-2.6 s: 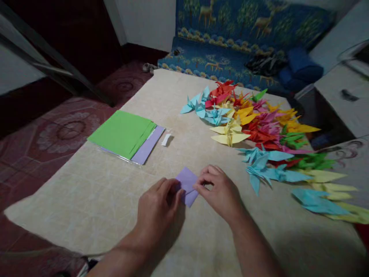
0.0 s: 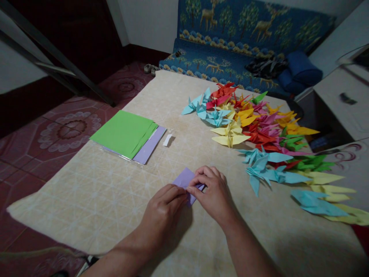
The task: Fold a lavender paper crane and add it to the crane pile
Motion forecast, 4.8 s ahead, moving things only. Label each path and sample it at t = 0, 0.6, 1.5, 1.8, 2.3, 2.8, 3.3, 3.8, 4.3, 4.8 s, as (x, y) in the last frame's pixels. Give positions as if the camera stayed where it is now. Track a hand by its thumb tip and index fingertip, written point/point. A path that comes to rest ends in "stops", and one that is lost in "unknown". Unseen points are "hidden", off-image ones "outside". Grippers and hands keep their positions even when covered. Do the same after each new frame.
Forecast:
lavender folded origami paper: (187, 183) (188, 184) (188, 184) (188, 184) (192, 173) (202, 156) (205, 171) (204, 174) (217, 167) (215, 170)
left hand: (185, 199)/(192, 202) (185, 200)/(190, 202) (184, 202)/(188, 203) (181, 201)/(186, 185) (167, 194)/(170, 183) (205, 160)/(201, 168) (209, 164)/(201, 169) (204, 159)/(197, 170) (216, 171)/(210, 179) (207, 165)/(201, 172)
right hand: (189, 188)/(191, 187) (197, 184)/(196, 186) (201, 182)/(203, 187) (203, 184)/(204, 184) (206, 176)/(206, 179) (204, 169)/(206, 175) (207, 168)/(207, 171) (201, 172)/(201, 172) (212, 165)/(213, 164) (220, 164)/(213, 170)

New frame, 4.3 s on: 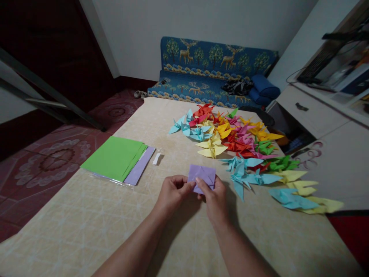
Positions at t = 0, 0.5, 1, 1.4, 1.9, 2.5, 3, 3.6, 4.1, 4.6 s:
lavender folded origami paper: (202, 178) (200, 181) (193, 179) (189, 180) (191, 182) (187, 181) (194, 181) (195, 185) (193, 176) (193, 177)
left hand: (199, 182)/(197, 191) (193, 178)/(188, 185) (187, 171)/(184, 178) (180, 167)/(180, 183) (183, 171)/(181, 185) (179, 167)/(178, 181) (196, 180)/(191, 174) (190, 184)/(191, 174) (188, 176)/(188, 169) (189, 178)/(189, 170)
right hand: (197, 177)/(199, 176) (204, 175)/(200, 181) (198, 178)/(201, 190) (199, 179)/(198, 178) (197, 180)/(194, 173) (196, 186)/(196, 170) (197, 181)/(198, 185) (202, 176)/(201, 187) (211, 174)/(201, 179) (206, 176)/(200, 183)

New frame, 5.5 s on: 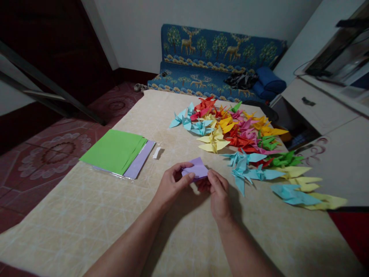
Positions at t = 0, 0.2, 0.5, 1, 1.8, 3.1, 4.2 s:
lavender folded origami paper: (195, 169) (195, 169) (195, 169) (195, 170) (196, 175) (195, 185) (201, 186)
left hand: (196, 173)/(193, 166) (195, 170)/(192, 166) (193, 169)/(192, 166) (189, 169)/(191, 166) (197, 177)/(195, 172) (193, 174)/(196, 174) (194, 170)/(202, 171)
right hand: (208, 172)/(202, 180) (206, 173)/(200, 177) (201, 176)/(197, 175) (210, 173)/(200, 176) (200, 175)/(201, 178) (199, 183)/(199, 166) (205, 179)/(203, 175)

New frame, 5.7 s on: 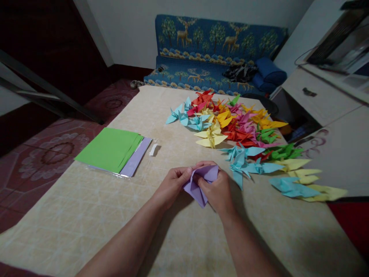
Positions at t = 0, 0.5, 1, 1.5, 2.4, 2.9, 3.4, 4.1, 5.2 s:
lavender folded origami paper: (199, 184) (200, 183) (202, 182) (201, 185) (197, 186) (199, 182) (199, 171) (194, 163) (196, 165)
left hand: (194, 169)/(202, 174) (200, 172)/(206, 177) (206, 181)/(208, 175) (202, 177)/(207, 178) (199, 180)/(205, 178) (197, 177)/(199, 170) (195, 170)/(195, 165) (191, 164)/(191, 163) (191, 170)/(193, 165)
right hand: (196, 174)/(198, 166) (199, 176)/(199, 169) (202, 181)/(199, 170) (199, 176)/(197, 173) (196, 181)/(194, 172) (199, 176)/(197, 173) (204, 169)/(212, 160) (195, 173)/(193, 174) (201, 171)/(204, 158)

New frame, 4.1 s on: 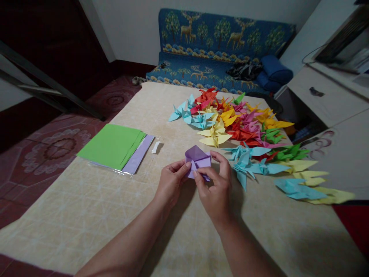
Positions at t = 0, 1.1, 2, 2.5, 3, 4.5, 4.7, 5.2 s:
lavender folded origami paper: (198, 162) (200, 164) (203, 179) (204, 181) (205, 181) (204, 185) (205, 185) (198, 176)
left hand: (195, 163)/(194, 161) (195, 168)/(196, 164) (201, 169)/(206, 173) (203, 171)/(205, 170) (207, 177)/(209, 173) (200, 178)/(208, 176) (197, 181)/(208, 173) (192, 173)/(197, 164)
right hand: (198, 172)/(196, 174) (205, 170)/(209, 157) (202, 170)/(202, 172) (203, 174)/(202, 170) (204, 175)/(202, 169) (203, 175)/(201, 171) (204, 176)/(201, 172) (208, 170)/(208, 168)

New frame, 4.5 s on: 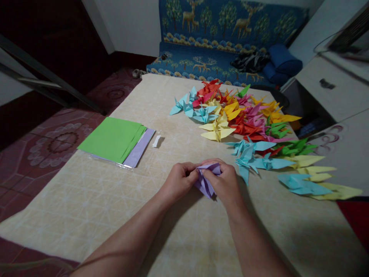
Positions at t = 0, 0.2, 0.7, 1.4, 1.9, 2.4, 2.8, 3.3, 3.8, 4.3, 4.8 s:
lavender folded origami paper: (206, 179) (206, 179) (200, 170) (203, 175) (205, 179) (206, 180) (205, 178) (205, 176) (204, 177) (203, 179) (207, 179)
left hand: (202, 172)/(209, 170) (198, 176)/(209, 167) (193, 168)/(198, 158) (201, 168)/(203, 163) (204, 173)/(205, 174) (204, 172)/(205, 175) (206, 170)/(204, 172) (203, 163)/(205, 173) (203, 164)/(203, 170) (202, 165)/(203, 172) (206, 171)/(202, 174)
right hand: (204, 169)/(203, 166) (205, 170)/(202, 166) (209, 164)/(210, 162) (207, 164)/(204, 164) (211, 162)/(209, 160) (212, 162)/(210, 164) (212, 161)/(211, 161) (209, 164)/(208, 163) (207, 164)/(207, 168) (202, 163)/(206, 164) (220, 158)/(209, 162)

